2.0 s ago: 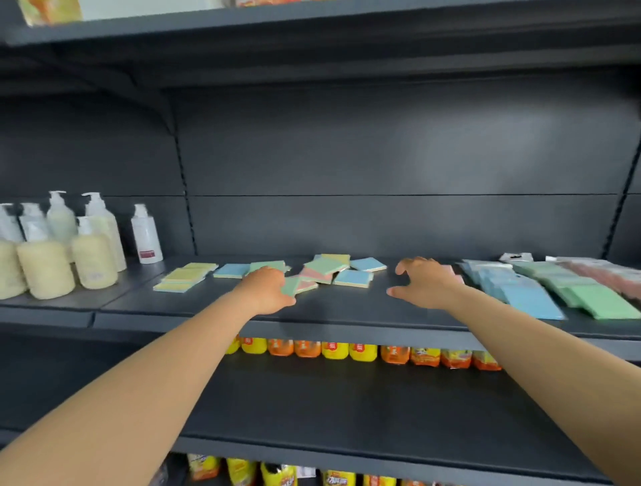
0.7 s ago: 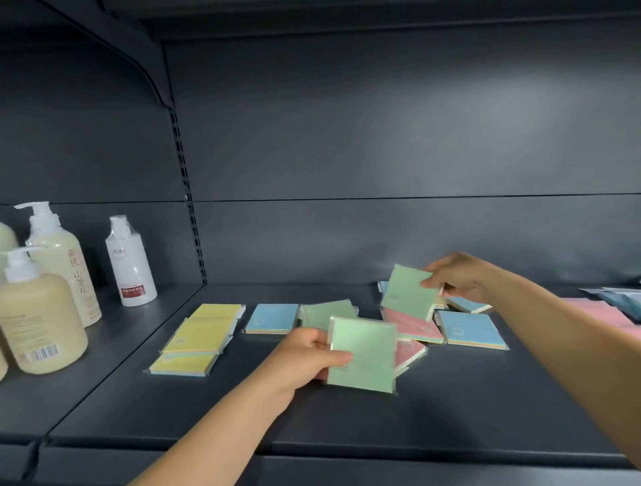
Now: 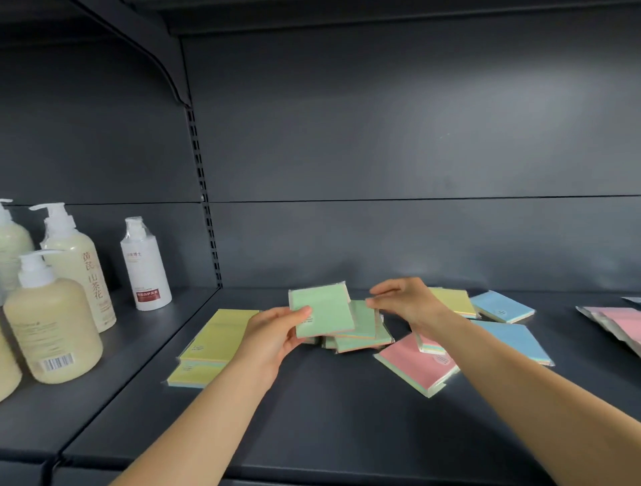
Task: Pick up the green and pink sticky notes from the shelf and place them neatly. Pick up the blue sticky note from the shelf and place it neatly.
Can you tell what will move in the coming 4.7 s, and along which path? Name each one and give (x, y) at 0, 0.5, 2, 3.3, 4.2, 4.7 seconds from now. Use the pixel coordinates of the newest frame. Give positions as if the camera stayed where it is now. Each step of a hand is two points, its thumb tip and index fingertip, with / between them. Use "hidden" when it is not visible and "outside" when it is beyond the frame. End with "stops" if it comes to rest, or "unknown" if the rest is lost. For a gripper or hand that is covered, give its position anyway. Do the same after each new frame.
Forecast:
green sticky note pack: (322, 310) (355, 317) stops
pink sticky note pack: (416, 364) (416, 364) (424, 401) outside outside outside
pink sticky note pack: (431, 344) (444, 336) (541, 354) outside outside outside
left hand: (309, 312)/(307, 313) (347, 304)/(330, 305) (443, 435)/(412, 391) outside outside (579, 345)/(549, 332)
right hand: (364, 306)/(369, 295) (448, 338)/(447, 316) (538, 343)/(537, 332) outside outside outside

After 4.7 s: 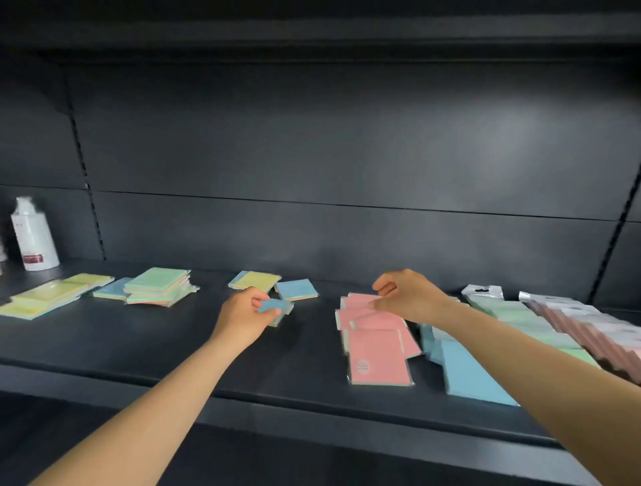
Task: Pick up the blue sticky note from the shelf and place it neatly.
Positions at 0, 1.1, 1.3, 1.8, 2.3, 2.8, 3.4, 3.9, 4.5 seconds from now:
blue sticky note pack: (274, 307) (251, 314) (247, 315) (240, 306) (90, 268) (3, 264) (23, 279) (79, 290) (78, 299)
blue sticky note pack: (296, 290) (300, 292) (304, 293) (309, 288) (200, 257) (91, 289) (108, 295) hidden hidden
left hand: (279, 309)/(269, 300) (248, 323)/(266, 297) (244, 324)/(261, 303) (240, 310)/(250, 292) (95, 267)/(106, 258) (2, 262)/(21, 252) (25, 274)/(33, 269) (80, 281)/(85, 276) (122, 268)/(133, 258)
right hand: (369, 302)/(371, 287) (292, 298)/(298, 277) (294, 300)/(301, 287) (307, 287)/(309, 280) (202, 245)/(202, 242) (88, 273)/(93, 271) (103, 275)/(113, 271) (93, 282)/(103, 277) (210, 291)/(218, 287)

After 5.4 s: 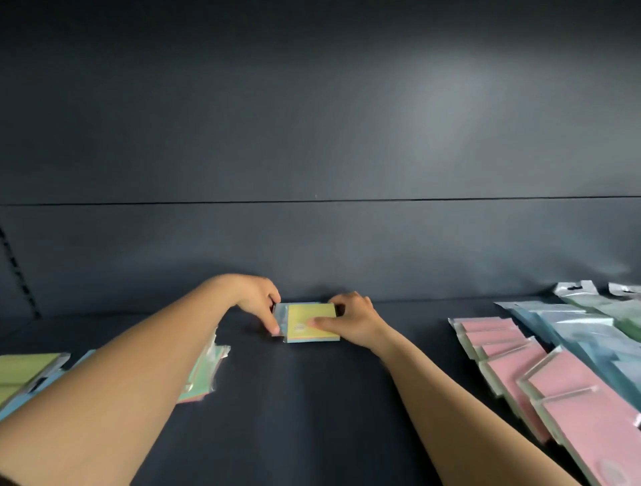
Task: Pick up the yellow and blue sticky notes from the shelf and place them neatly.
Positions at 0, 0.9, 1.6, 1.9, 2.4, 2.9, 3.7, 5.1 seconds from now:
blue sticky note pack: (281, 319) (318, 335) (334, 352) (256, 362) outside outside stops
yellow sticky note pack: (312, 322) (355, 298) (376, 281) (356, 296) (265, 322) (62, 373) outside outside
yellow sticky note pack: (11, 369) (11, 369) (11, 369) (11, 369) hidden hidden hidden (8, 332)
yellow sticky note pack: outside outside outside outside hidden hidden outside (7, 336)
left hand: (279, 334)/(278, 308) (302, 361)/(293, 326) (319, 377)/(310, 337) (227, 376)/(239, 358) outside outside outside outside
right hand: (306, 319)/(325, 315) (361, 292)/(357, 283) (383, 278)/(381, 274) (363, 290)/(362, 285) (268, 317)/(274, 305) (52, 358)/(52, 348) outside (15, 325)/(11, 313)

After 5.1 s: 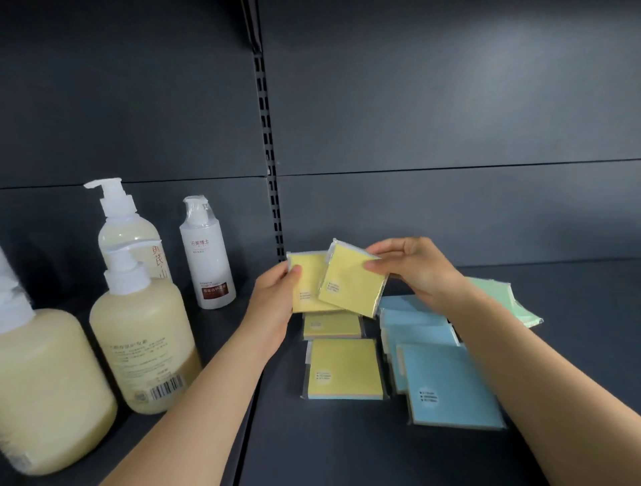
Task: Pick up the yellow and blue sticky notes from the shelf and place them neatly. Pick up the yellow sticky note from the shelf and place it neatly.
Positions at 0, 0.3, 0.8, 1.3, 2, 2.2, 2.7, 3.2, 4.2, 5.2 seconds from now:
yellow sticky note pack: (345, 368) (345, 368) (345, 368) (345, 368) (345, 368) (345, 368) (345, 368) (343, 368) (337, 374) (335, 295)
yellow sticky note pack: (309, 282) (334, 292) (333, 285) (317, 257) (319, 258) (320, 257) hidden hidden hidden hidden
yellow sticky note pack: (353, 279) (339, 299) (332, 293) (314, 260) stops
yellow sticky note pack: (333, 325) (333, 325) (333, 325) (333, 325) (333, 325) (333, 325) (331, 319) (336, 306) (373, 270) (327, 287)
left hand: (299, 266)/(314, 267) (333, 288)/(336, 274) (318, 286)/(324, 272) (298, 264)/(306, 250) (302, 262)/(303, 252) (304, 260)/(301, 253) (312, 292)/(303, 286) (335, 386)/(331, 333) (319, 402)/(326, 351) (309, 298)/(313, 269)
right hand: (364, 269)/(363, 259) (343, 277)/(344, 263) (344, 283)/(345, 266) (332, 257)/(335, 239) (330, 255)/(337, 239) (333, 255)/(339, 247) (343, 323)/(345, 300) (339, 312)/(356, 295) (381, 255)/(373, 251) (347, 284)/(363, 278)

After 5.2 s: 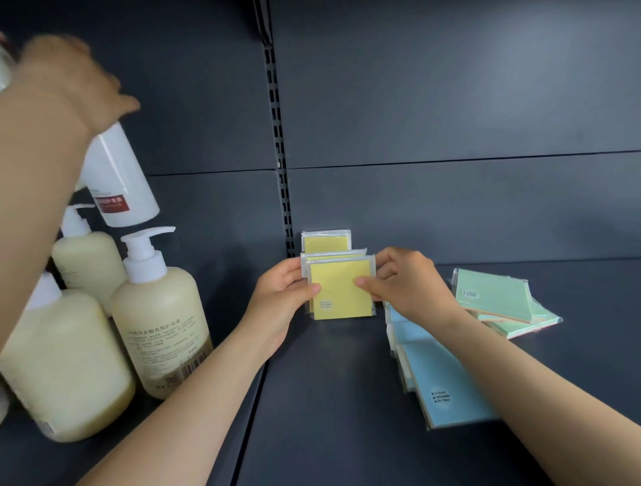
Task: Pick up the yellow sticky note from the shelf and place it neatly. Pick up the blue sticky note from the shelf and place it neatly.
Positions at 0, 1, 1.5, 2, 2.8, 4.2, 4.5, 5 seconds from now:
blue sticky note pack: (413, 335) (413, 335) (413, 335) (413, 335) (429, 356) (369, 272) (391, 233) (392, 251)
blue sticky note pack: (449, 384) (449, 384) (449, 384) (432, 389) (340, 295) (374, 279) (397, 235) (397, 249)
yellow sticky note pack: (342, 289) (327, 262) stops
yellow sticky note pack: (335, 281) (327, 257) hidden hidden hidden hidden hidden hidden
left hand: (316, 291)/(320, 262) (306, 261)/(309, 249) (325, 260)/(310, 246) (435, 378)/(413, 337) (339, 278)/(340, 276) (353, 283)/(363, 262) (378, 242)/(377, 227) (376, 254)/(382, 249)
right hand: (355, 278)/(371, 272) (343, 254)/(350, 260) (413, 285)/(415, 271) (458, 328)/(445, 309) (451, 370)/(442, 340) (386, 273)/(394, 265) (411, 235)/(408, 222) (408, 251)/(407, 245)

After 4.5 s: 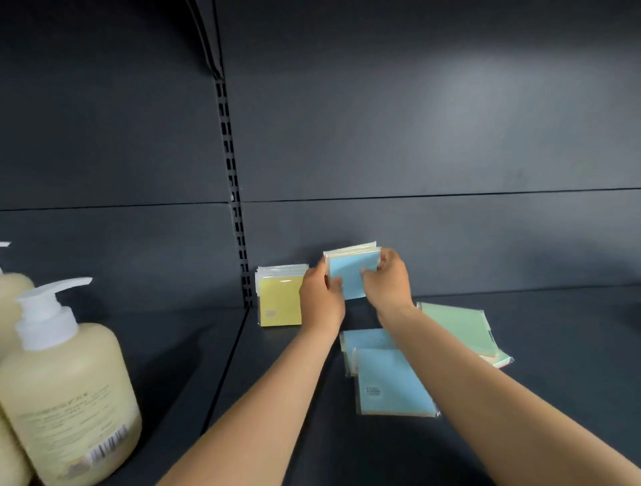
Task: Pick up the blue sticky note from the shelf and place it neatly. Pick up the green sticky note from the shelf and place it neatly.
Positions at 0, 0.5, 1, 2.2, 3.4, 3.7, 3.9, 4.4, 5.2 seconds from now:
blue sticky note pack: (352, 267) (353, 285) (356, 287) hidden hidden hidden hidden hidden hidden
blue sticky note pack: (391, 382) (391, 382) (391, 382) (410, 383) (373, 342) (364, 322) (361, 305) (356, 297) (360, 294)
blue sticky note pack: (354, 274) (355, 288) (357, 287) (387, 282) (387, 282) (387, 282) (387, 282) hidden hidden
blue sticky note pack: (365, 342) (365, 342) (365, 342) (369, 343) (373, 334) (365, 315) (362, 299) (356, 291) hidden
left hand: (335, 279)/(335, 263) (336, 290)/(342, 284) (335, 289)/(339, 283) (360, 353)/(349, 320) (354, 354)/(365, 321) (347, 329)/(355, 306) (345, 312)/(350, 295) (340, 302)/(338, 280) (363, 308)/(347, 293)
right hand: (369, 271)/(365, 258) (367, 286)/(366, 280) (365, 283)/(373, 280) (426, 398)/(439, 359) (387, 339)/(399, 299) (383, 326)/(376, 302) (383, 308)/(373, 288) (376, 298)/(373, 277) (394, 287)/(394, 254)

